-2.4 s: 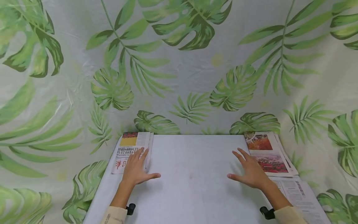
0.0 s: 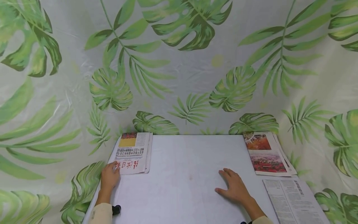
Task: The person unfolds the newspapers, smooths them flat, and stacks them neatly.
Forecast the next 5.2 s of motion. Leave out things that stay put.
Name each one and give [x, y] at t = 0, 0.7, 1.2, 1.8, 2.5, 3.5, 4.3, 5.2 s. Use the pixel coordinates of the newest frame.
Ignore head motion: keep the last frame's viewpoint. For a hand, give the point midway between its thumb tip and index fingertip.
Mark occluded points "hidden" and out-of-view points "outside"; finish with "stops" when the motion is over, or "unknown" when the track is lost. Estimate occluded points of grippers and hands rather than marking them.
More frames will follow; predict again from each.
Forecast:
newspaper with red masthead: [133, 153] [141, 156] [149, 159] [161, 162] [178, 166] [195, 172] stops
left hand: [121, 164] [128, 167] [136, 170] [148, 173] [164, 176] [181, 182] [181, 179] [204, 181]
right hand: [219, 178] [219, 178] [219, 178] [217, 179] [213, 179] [216, 184] [215, 187] [214, 187]

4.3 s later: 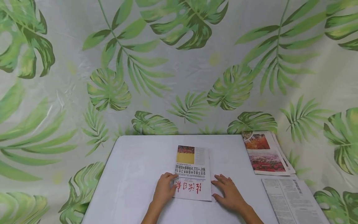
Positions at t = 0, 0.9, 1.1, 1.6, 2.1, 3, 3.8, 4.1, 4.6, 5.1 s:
left hand: [180, 179] [203, 180] [205, 179] [210, 181] [208, 180] [208, 181] [198, 180] [193, 177] [182, 174] [171, 175]

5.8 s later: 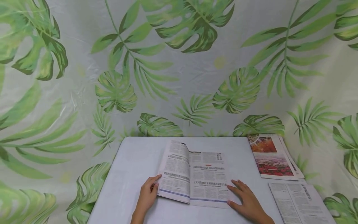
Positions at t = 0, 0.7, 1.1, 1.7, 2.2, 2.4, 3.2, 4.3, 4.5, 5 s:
left hand: [162, 178] [159, 182] [159, 186] [159, 191] [159, 192] [160, 191] [163, 185] [164, 185] [164, 183] [163, 180]

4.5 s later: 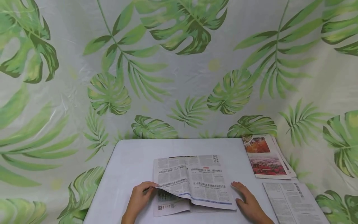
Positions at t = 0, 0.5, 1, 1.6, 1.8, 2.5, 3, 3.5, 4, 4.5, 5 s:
left hand: [159, 186] [159, 182] [158, 181] [155, 178] [153, 177] [150, 173] [151, 168] [153, 167] [153, 161] stops
right hand: [235, 189] [230, 184] [230, 182] [235, 180] [236, 179] [237, 176] [236, 172] [238, 172] [234, 172] [230, 172] [229, 169]

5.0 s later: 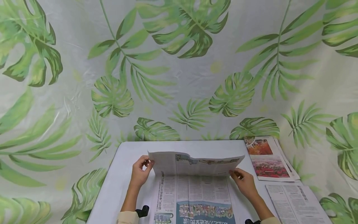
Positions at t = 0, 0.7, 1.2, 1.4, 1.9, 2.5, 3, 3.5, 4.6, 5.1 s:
left hand: [157, 160] [159, 162] [159, 164] [159, 165] [159, 169] [160, 170] [160, 170] [160, 168] [161, 177] [161, 177]
right hand: [231, 171] [230, 171] [229, 174] [229, 175] [229, 174] [230, 174] [230, 174] [229, 173] [228, 180] [228, 187]

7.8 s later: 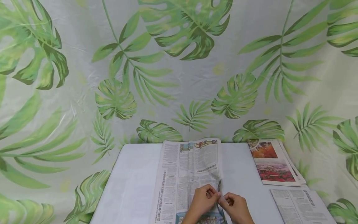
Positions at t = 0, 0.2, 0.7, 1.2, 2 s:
left hand: [220, 192] [220, 192] [218, 192] [215, 191] [211, 187]
right hand: [221, 199] [221, 200] [222, 198] [227, 198] [230, 195]

